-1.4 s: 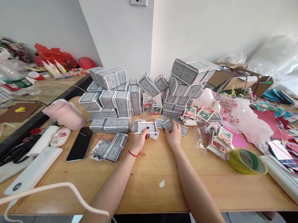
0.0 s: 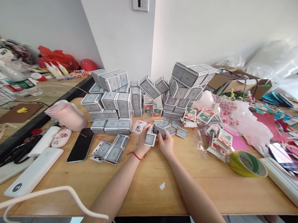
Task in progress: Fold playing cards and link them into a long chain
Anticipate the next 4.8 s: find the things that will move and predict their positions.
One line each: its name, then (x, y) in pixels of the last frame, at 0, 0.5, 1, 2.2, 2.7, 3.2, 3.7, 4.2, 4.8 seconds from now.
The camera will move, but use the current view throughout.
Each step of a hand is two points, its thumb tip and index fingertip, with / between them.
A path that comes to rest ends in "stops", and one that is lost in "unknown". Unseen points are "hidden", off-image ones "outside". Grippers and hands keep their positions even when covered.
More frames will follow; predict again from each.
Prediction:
chain of folded playing cards: (150, 136) (149, 136) (145, 131) (143, 128) (140, 127) (141, 127) (141, 127) (142, 127) (147, 130)
flat black-suit playing card: hidden hidden hidden (152, 135) (160, 131) (161, 128) (159, 131) (159, 132) (162, 134)
left hand: (154, 134)/(153, 126) (153, 133)/(153, 127) (150, 130)/(150, 126) (146, 129)/(145, 123) (143, 128)/(142, 123) unknown
right hand: (159, 133)/(159, 134) (161, 132)/(160, 132) (158, 133)/(159, 133) (154, 139)/(158, 128) (160, 135)/(160, 131) (163, 131)/(163, 130) (163, 135)/(161, 134) stops

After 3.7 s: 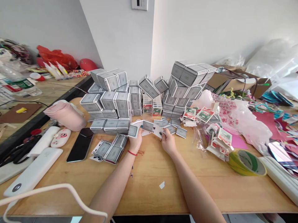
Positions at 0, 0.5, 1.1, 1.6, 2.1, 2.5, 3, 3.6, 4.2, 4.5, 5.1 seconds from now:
chain of folded playing cards: (140, 126) (141, 127) (146, 130) (146, 129) (145, 129) (142, 129) (142, 129) (143, 128) (144, 129) (150, 129) (155, 141)
folded grey-backed card: (171, 129) (171, 129) (171, 129) (171, 129) (171, 129) (171, 129) (171, 129) (169, 130) (162, 130) (163, 126) (165, 130)
left hand: (141, 127)/(140, 122) (142, 128)/(142, 123) (145, 132)/(146, 129) (147, 131)/(147, 128) unknown
right hand: (163, 135)/(160, 134) (163, 135)/(162, 136) (162, 135)/(161, 135) (162, 135)/(161, 135) (161, 135)/(160, 134) (161, 135)/(159, 133) (159, 134)/(157, 135) (166, 131)/(171, 126) (160, 131)/(161, 133) (168, 128)/(166, 126) (170, 129)/(172, 123)

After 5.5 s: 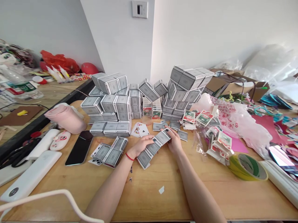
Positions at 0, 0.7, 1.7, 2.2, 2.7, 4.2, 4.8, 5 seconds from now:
left hand: (156, 142)/(159, 140) (157, 144)/(156, 145) (155, 145)/(155, 146) (155, 145)/(155, 146) (156, 146)/(156, 147) (157, 144)/(159, 144) (158, 145)/(158, 142) (158, 144)/(158, 142)
right hand: (167, 131)/(165, 127) (166, 133)/(163, 129) (169, 133)/(167, 129) (168, 132)/(166, 129) (168, 131)/(168, 127) (167, 131)/(166, 134) (166, 132)/(165, 130) (166, 133)/(165, 131)

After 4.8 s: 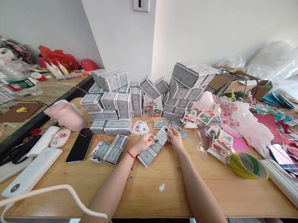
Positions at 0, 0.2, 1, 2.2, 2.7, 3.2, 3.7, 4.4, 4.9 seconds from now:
chain of folded playing cards: (154, 147) (154, 148) (155, 147) (155, 137) (152, 135) (150, 131) (150, 131) (149, 132) (148, 135)
left hand: (159, 143)/(159, 140) (159, 142)/(159, 140) (161, 141)/(159, 141) (159, 145)/(161, 132) (152, 137)/(157, 135) (151, 134)/(154, 126) (150, 133)/(152, 126) (149, 133)/(152, 127) (149, 134)/(152, 130)
right hand: (167, 130)/(166, 128) (167, 131)/(166, 129) (164, 132)/(166, 127) (168, 130)/(167, 128) (166, 131)/(167, 131) (161, 135)/(160, 135) (161, 134)/(162, 136) (162, 135)/(163, 138) (162, 135)/(162, 133)

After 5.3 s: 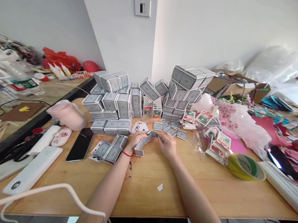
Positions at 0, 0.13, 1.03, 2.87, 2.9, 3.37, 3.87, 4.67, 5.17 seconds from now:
left hand: (149, 136)/(153, 133) (148, 136)/(153, 132) (148, 135)/(151, 127) (147, 131)/(146, 134) (147, 131)/(146, 134) (145, 130)/(145, 133) (146, 130)/(147, 133) (149, 132)/(148, 136) (150, 133)/(148, 137)
right hand: (159, 137)/(155, 138) (159, 138)/(155, 138) (158, 136)/(156, 135) (168, 134)/(173, 128) (168, 134)/(173, 128) (168, 132)/(170, 129) (168, 132)/(168, 130) (167, 130)/(167, 132) (166, 130)/(169, 133)

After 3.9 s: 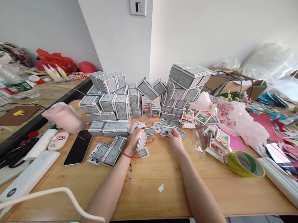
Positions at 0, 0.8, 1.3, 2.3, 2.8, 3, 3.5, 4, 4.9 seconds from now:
folded grey-backed card: (167, 131) (168, 132) (168, 133) (164, 133) (163, 134) (163, 133) (162, 140) hidden hidden
flat black-suit playing card: (142, 126) (142, 126) (142, 126) (142, 126) (142, 126) (142, 126) (142, 126) (143, 126) (171, 131)
left hand: (145, 131)/(146, 133) (148, 132)/(148, 136) (149, 133)/(148, 138) (148, 133)/(146, 137) (148, 133)/(146, 137) (148, 132)/(148, 134) (145, 132)/(146, 138) (140, 128)/(141, 134) (139, 128)/(140, 133)
right hand: (167, 132)/(168, 129) (166, 130)/(167, 132) (165, 130)/(168, 132) (162, 134)/(163, 133) (161, 135)/(162, 135) (161, 134)/(161, 132) (162, 131)/(161, 131) (144, 136)/(144, 128) (173, 135)/(173, 135)

